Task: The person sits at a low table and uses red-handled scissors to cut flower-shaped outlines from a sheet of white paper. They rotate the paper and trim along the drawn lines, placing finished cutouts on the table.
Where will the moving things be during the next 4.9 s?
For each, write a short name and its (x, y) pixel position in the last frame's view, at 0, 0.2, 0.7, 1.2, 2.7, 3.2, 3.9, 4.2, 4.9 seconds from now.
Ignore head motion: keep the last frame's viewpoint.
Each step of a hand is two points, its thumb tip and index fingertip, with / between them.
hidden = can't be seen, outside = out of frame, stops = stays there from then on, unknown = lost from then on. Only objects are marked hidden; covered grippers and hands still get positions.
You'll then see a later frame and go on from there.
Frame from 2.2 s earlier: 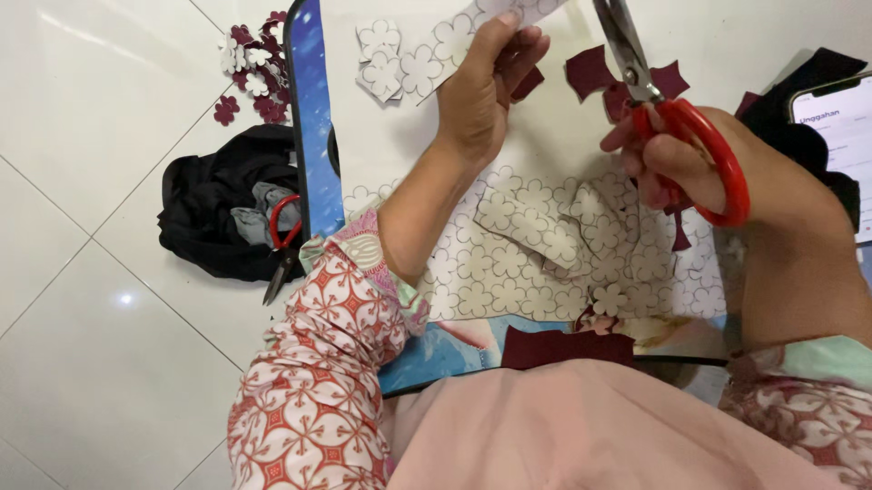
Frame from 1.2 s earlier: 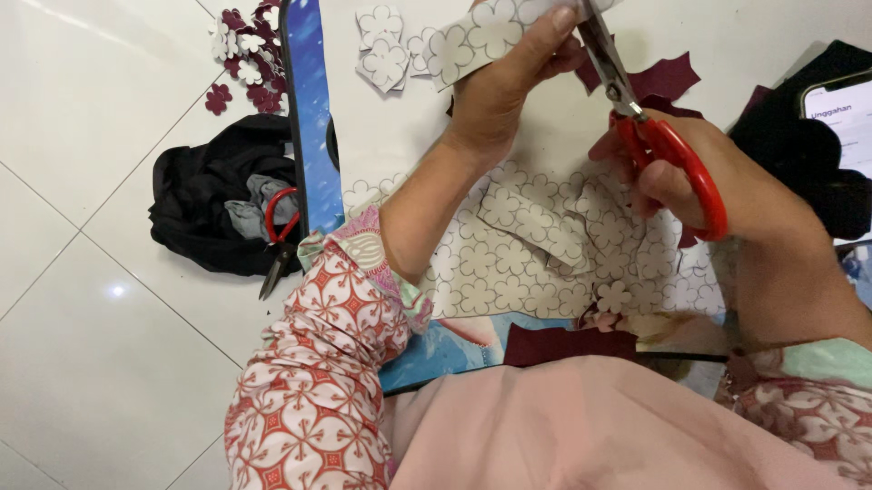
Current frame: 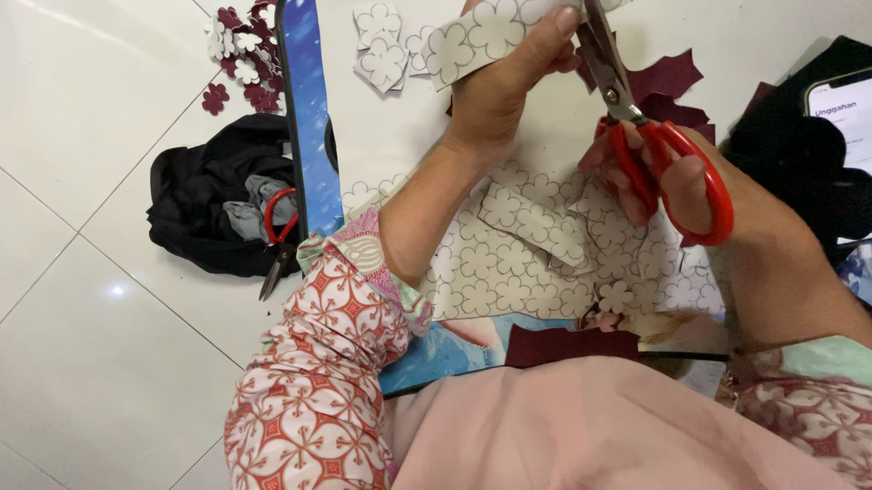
white paper piece with flower outlines: (507, 27) (505, 29) (505, 30) (518, 31) (519, 50) (519, 52) (524, 58) stops
left hand: (563, 27)/(576, 15) (564, 24)/(571, 21) (566, 24)/(567, 22) (573, 33)/(559, 5) (565, 33)/(554, 31) (567, 32)/(552, 32) (539, 183)/(524, 124) (540, 232)/(530, 149) (525, 311)/(530, 191)
right hand: (705, 170)/(598, 159) (709, 179)/(602, 164) (718, 171)/(620, 167) (719, 168)/(613, 155) (627, 127)/(592, 163) (630, 127)/(596, 162) (729, 174)/(601, 190) (732, 175)/(595, 185) (750, 183)/(590, 184)

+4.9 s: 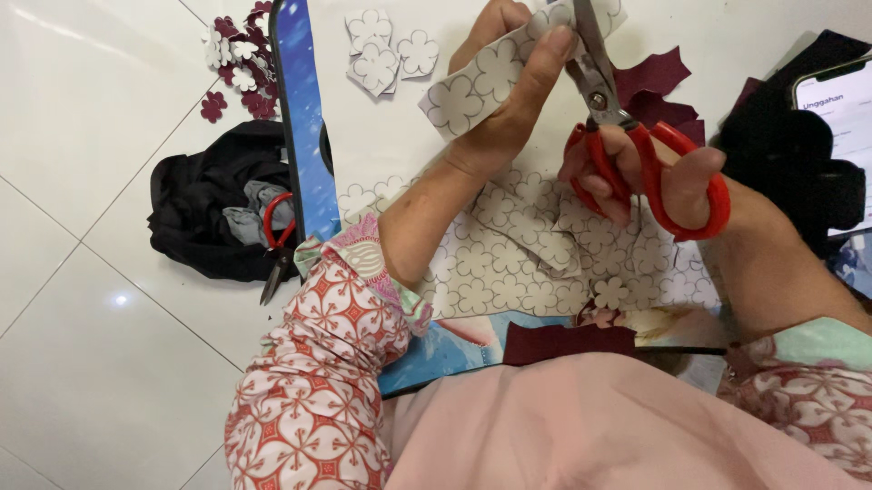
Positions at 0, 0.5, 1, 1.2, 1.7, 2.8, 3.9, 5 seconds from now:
large red-handled scissors: (610, 124) (608, 124) (612, 124) (612, 124) (624, 120) (722, 46) (810, 37) (636, 107)
white paper piece with flower outlines: (514, 60) (512, 63) (514, 63) (513, 64) (506, 64) (584, 80) (635, 51) (543, 7)
left hand: (518, 303)/(522, 186) (515, 321)/(524, 183) (517, 255)/(523, 160) (543, 272)/(531, 146) (556, 45)/(541, 51) (599, 80)/(600, 85) (594, 64)/(601, 46) (544, 11)/(548, 8)
right hand: (735, 170)/(582, 178) (719, 166)/(589, 182) (740, 168)/(595, 186) (738, 162)/(594, 184) (749, 146)/(607, 178) (654, 80)/(646, 102) (691, 63)/(721, 48) (640, 180)/(617, 135)

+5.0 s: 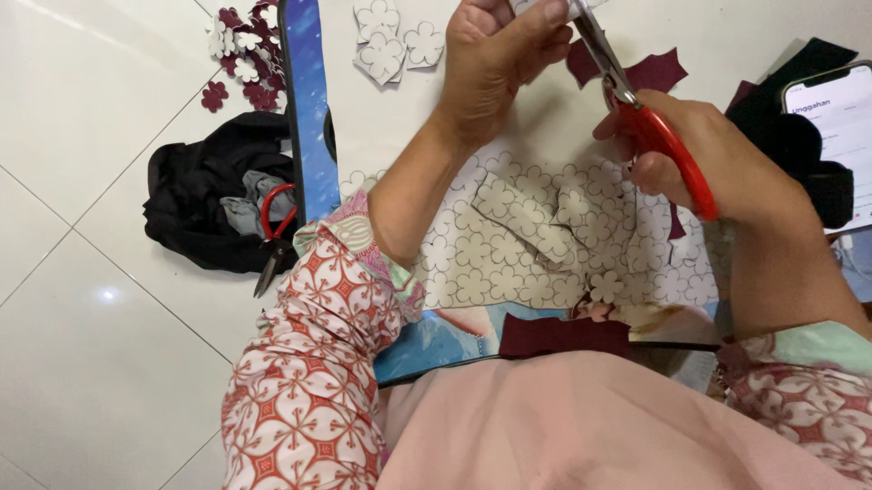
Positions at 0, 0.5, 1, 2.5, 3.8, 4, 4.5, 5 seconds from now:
white paper piece with flower outlines: (545, 5) (543, 9) (544, 10) (554, 17) (572, 16) stops
left hand: (546, 9)/(549, 7) (554, 15)/(558, 29) (555, 18)/(563, 27) (567, 30)/(572, 22) (561, 24)/(556, 12) (563, 27)/(553, 16) (566, 29)/(548, 26) (562, 23)/(555, 22)
right hand: (635, 175)/(613, 135) (678, 174)/(596, 144) (710, 160)/(617, 159) (699, 127)/(627, 155) (731, 126)/(605, 163) (729, 135)/(607, 159) stops

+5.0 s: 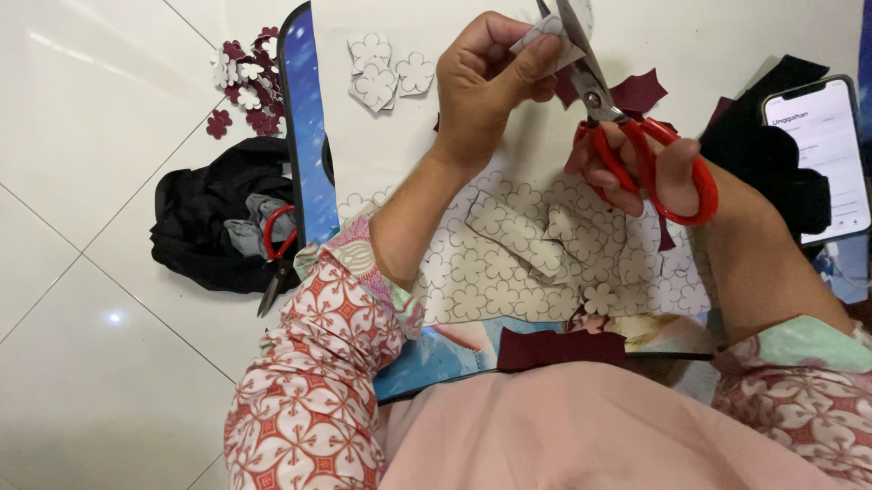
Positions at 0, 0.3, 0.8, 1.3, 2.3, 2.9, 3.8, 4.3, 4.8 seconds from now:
large red-handled scissors: (606, 122) (605, 124) (608, 123) (608, 128) (609, 128) (608, 128) (609, 126) (605, 124) (682, 134)
right hand: (708, 152)/(594, 174) (694, 143)/(591, 172) (699, 149)/(580, 170) (660, 137)/(589, 173) (717, 161)/(596, 181) (697, 150)/(594, 181) (698, 152)/(597, 177) (683, 149)/(589, 170) (770, 174)/(613, 161)

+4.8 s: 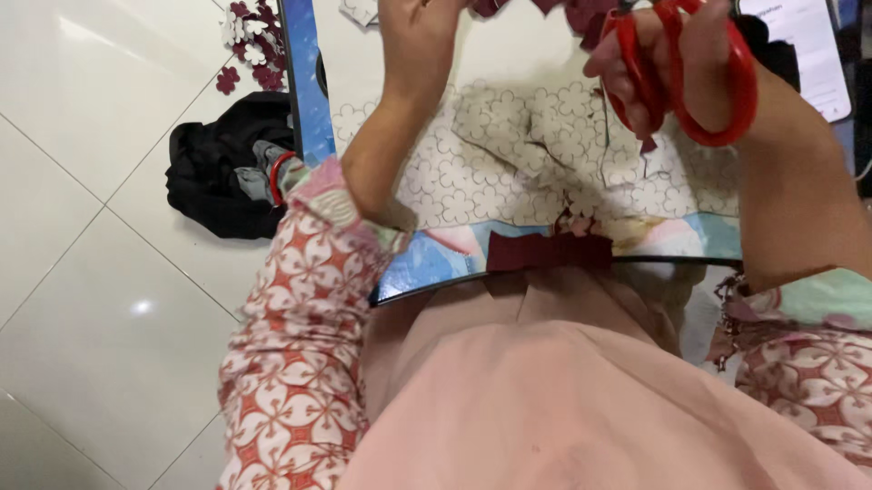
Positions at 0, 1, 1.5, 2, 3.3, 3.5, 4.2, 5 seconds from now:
large red-handled scissors: (661, 27) (691, 147) (784, 239) hidden (591, 86) (522, 53) outside (497, 45)
right hand: (739, 36)/(601, 79) (791, 218)/(628, 176) (774, 230)/(670, 201) (743, 276)/(662, 250) (671, 103)/(551, 132) (581, 53)/(497, 99) outside (502, 49)/(478, 83)

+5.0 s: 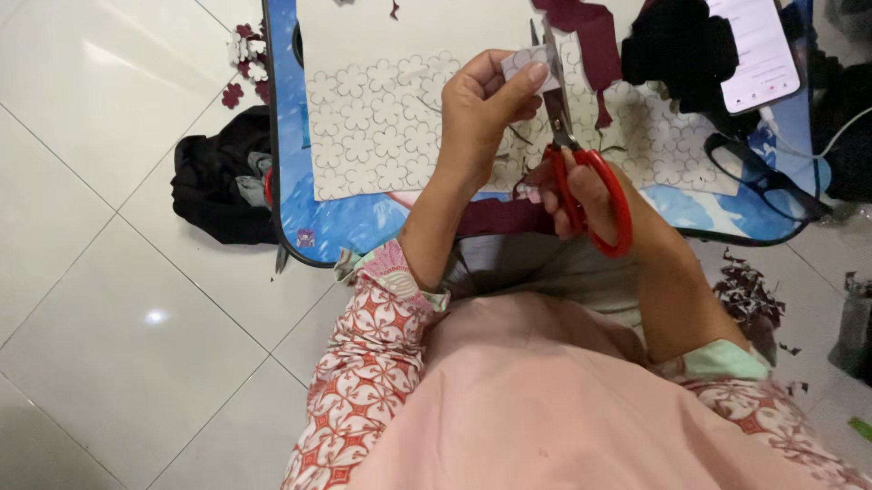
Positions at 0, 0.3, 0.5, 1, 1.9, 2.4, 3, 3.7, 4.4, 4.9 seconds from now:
large red-handled scissors: (567, 147) (566, 155) (576, 80) (561, 18) (575, 78) (568, 158) (562, 166) (568, 174) (565, 177) (568, 182)
white paper piece with flower outlines: (531, 68) (534, 76) outside outside outside (541, 81) (531, 95) (536, 104) (534, 107) (531, 109)
left hand: (538, 68)/(534, 66) (534, 78)/(535, 79) outside outside (543, 2)/outside (541, 93)/(537, 91) (535, 95)/(528, 93) (539, 104)/(537, 99) stops
right hand: (580, 161)/(538, 178) (565, 174)/(537, 187) (605, 109)/(537, 126) (602, 28)/(526, 69) (591, 94)/(542, 117) (581, 187)/(532, 186) (603, 210)/(534, 175) (621, 223)/(530, 190) (616, 221)/(535, 209) (586, 198)/(543, 208)

